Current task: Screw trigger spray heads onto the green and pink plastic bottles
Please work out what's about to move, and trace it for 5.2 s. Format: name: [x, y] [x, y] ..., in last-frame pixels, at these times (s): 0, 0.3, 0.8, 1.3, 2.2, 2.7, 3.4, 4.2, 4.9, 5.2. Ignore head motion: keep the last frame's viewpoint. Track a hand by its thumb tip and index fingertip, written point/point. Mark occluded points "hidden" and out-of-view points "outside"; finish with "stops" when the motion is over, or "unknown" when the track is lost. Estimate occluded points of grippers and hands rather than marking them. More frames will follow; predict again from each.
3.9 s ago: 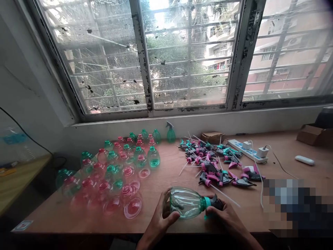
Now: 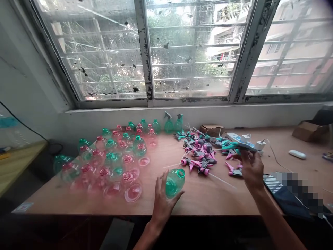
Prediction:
green plastic bottle: [175, 183] [180, 185] [182, 185] stops
teal and grey trigger spray head: [245, 147] [244, 166] [211, 174] [207, 178] [213, 183] [214, 181] [213, 183] [213, 186] [214, 180] [214, 182]
left hand: [180, 189]/[169, 170] [183, 193]/[178, 175] [188, 198]/[174, 173] [183, 193]/[172, 171] [182, 196]/[175, 171] [185, 199]/[174, 169] [182, 198]/[172, 170] [182, 197]/[175, 171] [183, 199]/[172, 168] [182, 196]/[175, 170]
right hand: [243, 151]/[240, 147] [244, 166]/[234, 167] [205, 181]/[205, 183] [201, 184]/[202, 193] [202, 186]/[202, 188] [202, 186]/[201, 186] [201, 188]/[201, 183] [201, 189]/[200, 185] [203, 185]/[201, 184] [203, 186]/[200, 183]

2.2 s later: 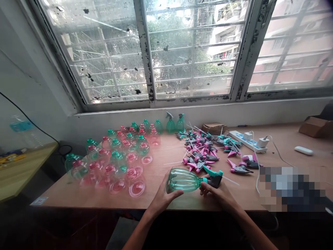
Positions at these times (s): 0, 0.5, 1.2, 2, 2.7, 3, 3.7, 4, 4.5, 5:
left hand: [183, 190]/[176, 168] [185, 194]/[175, 166] [182, 192]/[173, 167] [182, 191]/[175, 167] [183, 193]/[173, 165] [183, 190]/[175, 167] [184, 194]/[171, 166] [185, 197]/[172, 166] [183, 193]/[171, 166] [185, 196]/[176, 168]

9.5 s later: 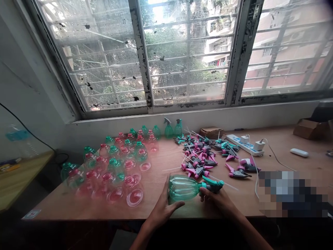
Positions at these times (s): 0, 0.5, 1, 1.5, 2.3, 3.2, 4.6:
right hand: [201, 188]/[202, 193] [202, 185]/[201, 190] [201, 187]/[200, 190] [201, 187]/[202, 190] [203, 188]/[201, 188] [202, 186]/[201, 186] [201, 189]/[199, 185]

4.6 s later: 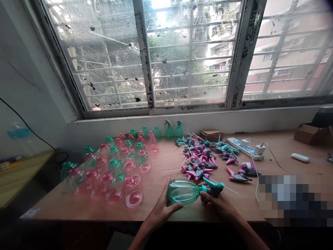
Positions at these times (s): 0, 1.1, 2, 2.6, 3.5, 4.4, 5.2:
right hand: [202, 191]/[199, 188] [203, 191]/[201, 190] [203, 190]/[202, 192] [202, 193]/[204, 198] [201, 193]/[201, 192] [202, 191]/[201, 190] [202, 191]/[202, 197]

